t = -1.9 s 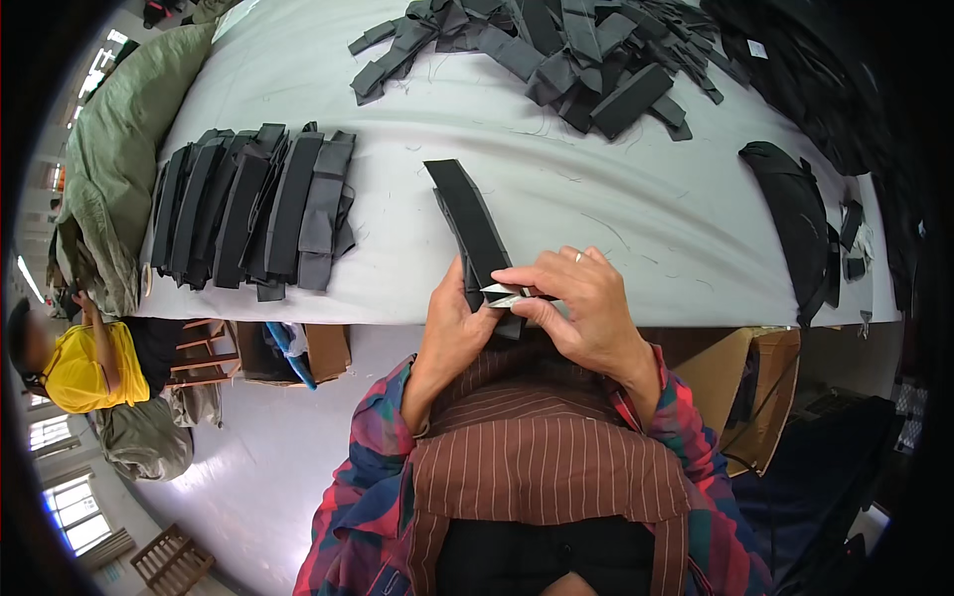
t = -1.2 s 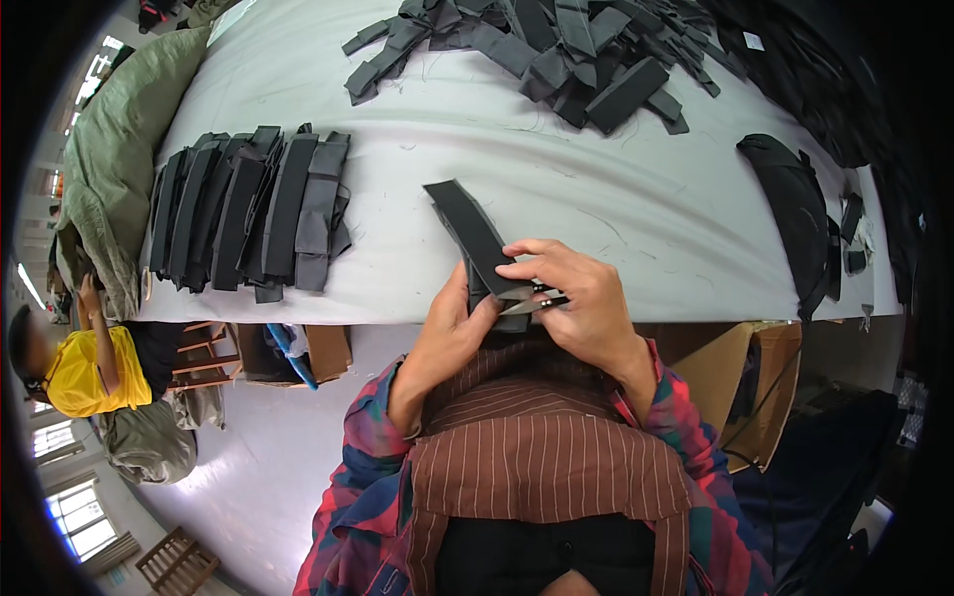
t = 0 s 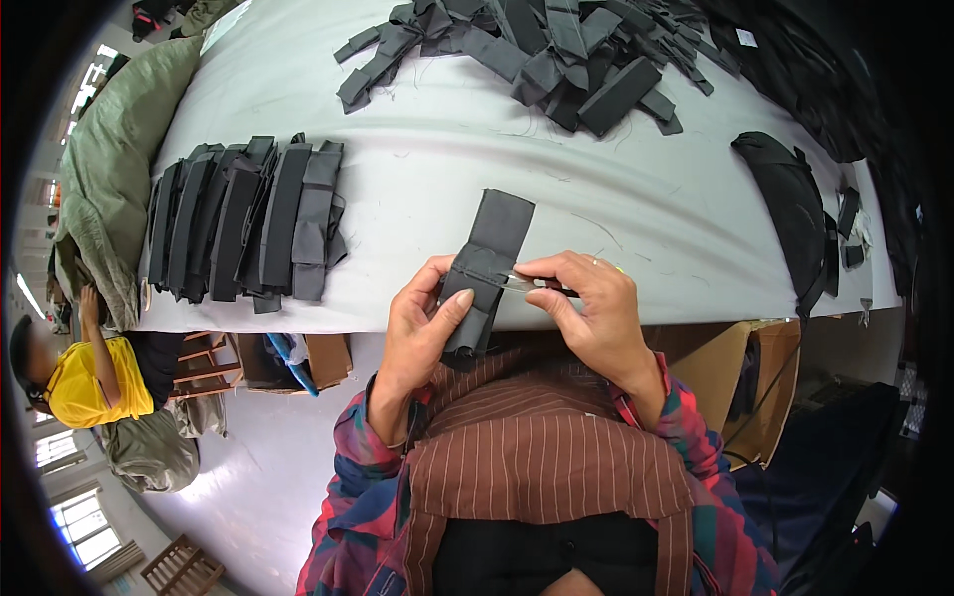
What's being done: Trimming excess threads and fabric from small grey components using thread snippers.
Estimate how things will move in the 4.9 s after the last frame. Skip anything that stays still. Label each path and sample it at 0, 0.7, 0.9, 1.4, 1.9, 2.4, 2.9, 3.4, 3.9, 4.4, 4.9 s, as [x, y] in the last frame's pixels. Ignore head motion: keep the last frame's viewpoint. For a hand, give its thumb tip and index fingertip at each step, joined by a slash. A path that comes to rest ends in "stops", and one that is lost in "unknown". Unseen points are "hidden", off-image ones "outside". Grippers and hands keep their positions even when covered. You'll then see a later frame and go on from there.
grey padded fabric strap: [484, 271] [489, 278] [492, 285] [494, 297] [496, 304] [494, 304] [501, 241] [484, 223] [483, 224] [476, 223] [489, 221]
black thread snippers with green ribbon: [540, 285] [535, 286] [536, 293] [529, 307] [519, 303] [515, 295] [519, 264] [508, 268] [500, 277] [510, 282] [478, 276]
left hand: [471, 293]/[472, 265] [474, 298]/[479, 274] [477, 305]/[483, 283] [481, 317]/[490, 297] [488, 321]/[494, 301] [488, 323]/[493, 307] [460, 297]/[465, 282] [442, 281]/[430, 275] [456, 282]/[439, 280] [460, 287]/[453, 299] [468, 300]/[458, 307]
right hand: [533, 294]/[530, 271] [532, 295]/[532, 281] [539, 300]/[533, 284] [537, 316]/[529, 301] [524, 312]/[520, 291] [522, 299]/[521, 290] [508, 273]/[505, 248] [504, 277]/[499, 252] [497, 286]/[499, 269] [500, 284]/[506, 270] [481, 284]/[487, 273]

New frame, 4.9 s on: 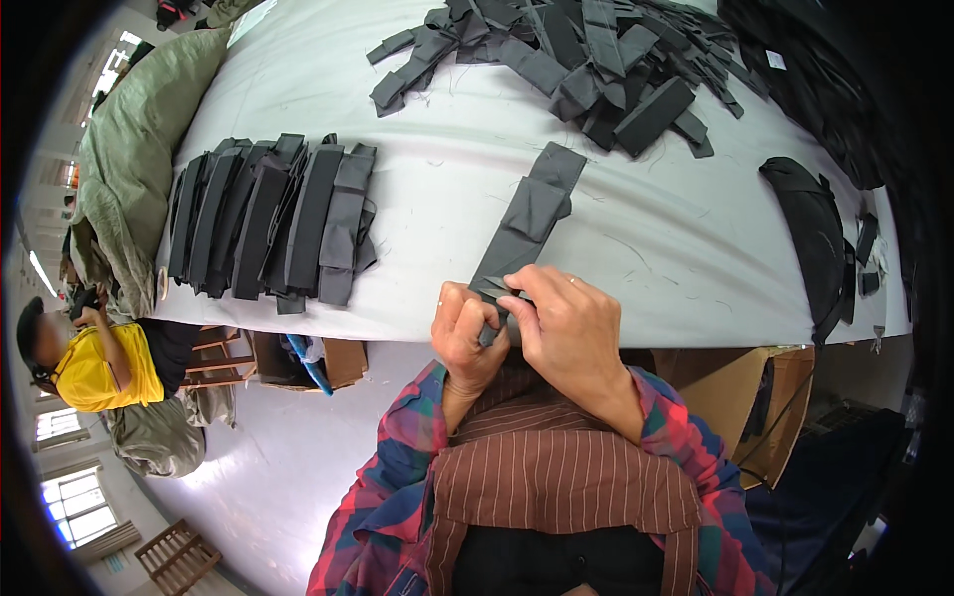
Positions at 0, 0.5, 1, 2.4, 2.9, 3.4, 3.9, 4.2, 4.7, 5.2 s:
grey padded fabric strap: [522, 235] [487, 233] [484, 248] [490, 259] [560, 314] [534, 344] [524, 341] [554, 308] [542, 316] [528, 357]
black thread snippers with green ribbon: [510, 292] [559, 261] [545, 297] [535, 334] [640, 324] [619, 263] [580, 291] [636, 263] [618, 308] [580, 331]
left hand: [495, 314]/[487, 321] [464, 274]/[465, 280] [493, 301]/[503, 272] [508, 288]/[515, 280] [523, 355]/[521, 360] [532, 288]/[563, 280] [523, 288]/[546, 269] [534, 310]/[557, 279] [557, 331]/[568, 296] [518, 291]/[549, 299]
right hand: [512, 300]/[519, 290] [541, 271]/[553, 247] [532, 317]/[525, 276] [536, 341]/[539, 327] [589, 319]/[598, 308] [606, 274]/[596, 244] [553, 300]/[554, 277] [604, 259]/[604, 255] [584, 306]/[581, 290] [554, 342]/[553, 302]

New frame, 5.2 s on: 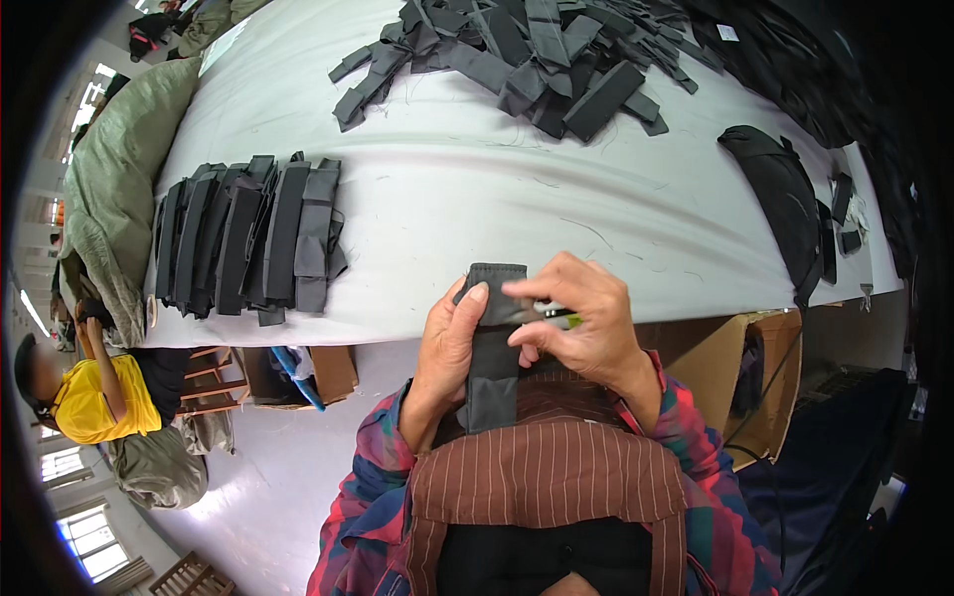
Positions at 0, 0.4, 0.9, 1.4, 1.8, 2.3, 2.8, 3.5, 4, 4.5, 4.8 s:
grey padded fabric strap: [495, 343] [495, 342] [496, 340] [497, 338] [498, 337] [497, 341] [522, 318] [455, 254] [457, 245] [460, 252] [453, 270]
black thread snippers with green ribbon: [543, 311] [515, 276] [531, 261] [526, 274] [516, 272] [516, 265] [559, 263] [524, 318] [527, 306] [533, 312] [524, 319]
left hand: [477, 278]/[511, 285] [478, 278]/[514, 282] [478, 278]/[506, 277] [483, 275]/[513, 277] [480, 276]/[511, 278] [483, 278]/[512, 278] [539, 337]/[525, 287] [444, 257]/[443, 236] [440, 258]/[427, 234] [433, 262]/[425, 239] [427, 261]/[427, 249]
right hand: [519, 325]/[511, 285] [523, 286]/[509, 258] [528, 291]/[497, 261] [537, 282]/[529, 267] [526, 283]/[523, 266] [525, 267]/[516, 257] [552, 283]/[524, 257] [532, 318]/[493, 279] [535, 313]/[505, 260] [523, 322]/[501, 279] [514, 327]/[490, 291]

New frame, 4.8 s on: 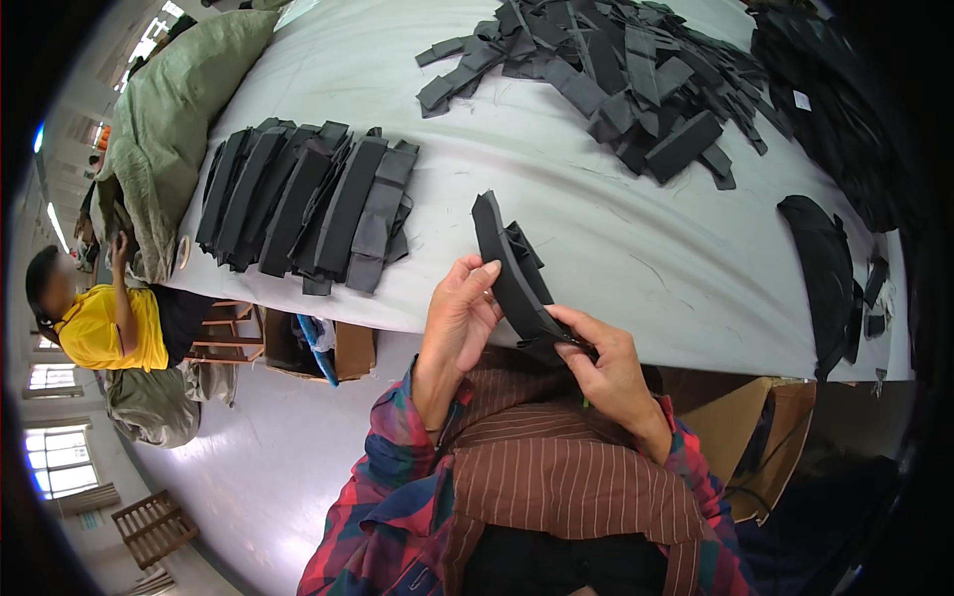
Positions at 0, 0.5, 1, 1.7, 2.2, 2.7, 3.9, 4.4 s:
grey padded fabric strap: [516, 280] [516, 272] [550, 302] [556, 350] [536, 351] [529, 343] [525, 358] [525, 363]
black thread snippers with green ribbon: [575, 341] [580, 341] [613, 300] [587, 274] [619, 292] [587, 315] [569, 370] [555, 364]
left hand: [492, 265]/[491, 254] [493, 267]/[494, 254] [541, 302]/[523, 255] [559, 328]/[558, 292] [542, 322]/[553, 297] [531, 305]/[549, 295] [518, 373]/[519, 323] [518, 376]/[522, 330]
right hand: [563, 347]/[549, 309] [562, 346]/[554, 312] [591, 312]/[597, 272] [592, 284]/[588, 263] [610, 297]/[607, 276] [592, 322]/[578, 305] [568, 374]/[563, 361] [562, 369]/[558, 358]

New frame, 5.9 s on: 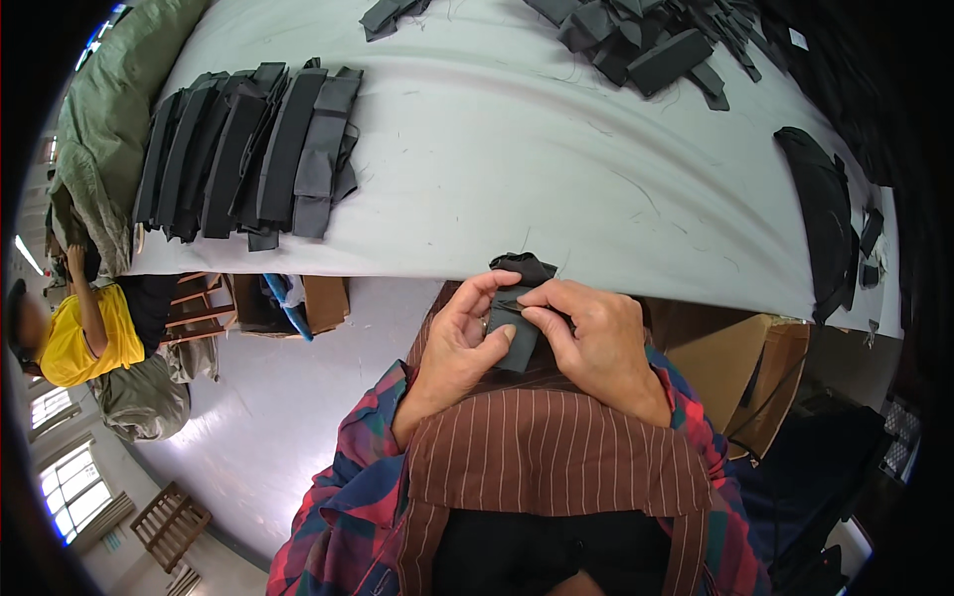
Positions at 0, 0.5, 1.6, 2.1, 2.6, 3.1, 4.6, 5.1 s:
grey padded fabric strap: [514, 310] [499, 300] [453, 296] [447, 289] [444, 287] [446, 284] [449, 265] [445, 269]
black thread snippers with green ribbon: [534, 310] [564, 290] [544, 315] [522, 326] [536, 323] [511, 314] [518, 295] [539, 292]
left hand: [513, 333]/[513, 273] [482, 300]/[489, 296] [461, 297]/[451, 277] [459, 301]/[439, 263] [456, 300]/[437, 260] [470, 301]/[446, 258] [465, 279]/[438, 237] [383, 266]/[444, 288]
right hand: [540, 311]/[537, 303] [557, 294]/[555, 277] [545, 322]/[543, 301] [530, 332]/[531, 322] [540, 328]/[538, 318] [521, 321]/[517, 302] [531, 305]/[530, 292] [535, 303]/[533, 280]

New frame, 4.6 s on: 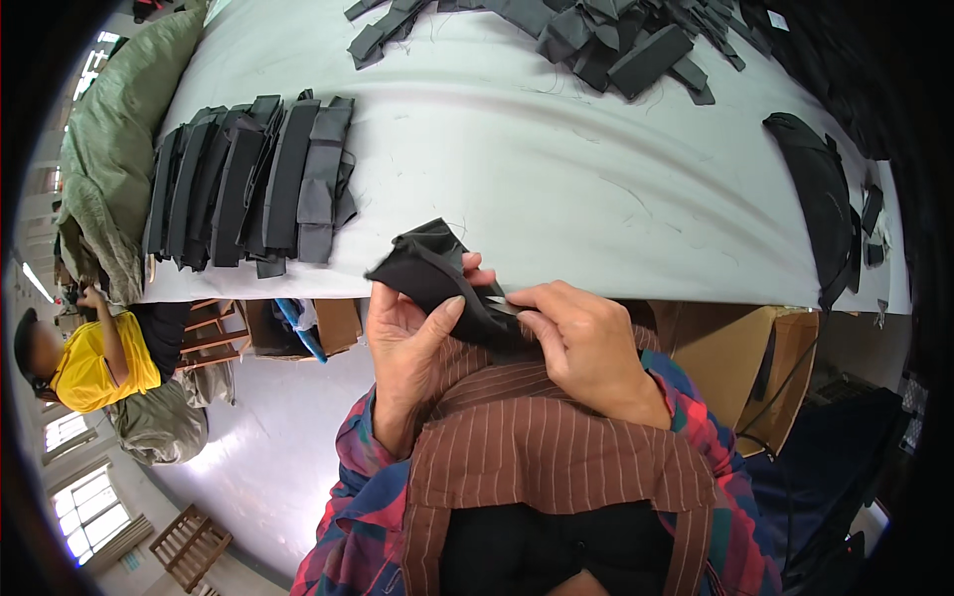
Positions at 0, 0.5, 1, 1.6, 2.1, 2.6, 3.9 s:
grey padded fabric strap: [444, 283] [440, 288] [455, 303] [461, 306] [471, 306] [474, 297] [519, 296]
black thread snippers with green ribbon: [514, 307] [533, 303] [519, 304] [513, 303] [499, 312] [547, 260] [581, 221]
left hand: [461, 295]/[432, 257] [381, 288]/[440, 305] [480, 316]/[474, 259] [485, 324]/[488, 266] [502, 326]/[497, 270] [501, 327]/[488, 244] [510, 291]/[528, 286]
right hand: [528, 316]/[526, 303] [529, 314]/[527, 291] [522, 312]/[522, 292] [524, 309]/[526, 297] [513, 316]/[516, 304] [520, 288]/[524, 230] [543, 229]/[559, 236]

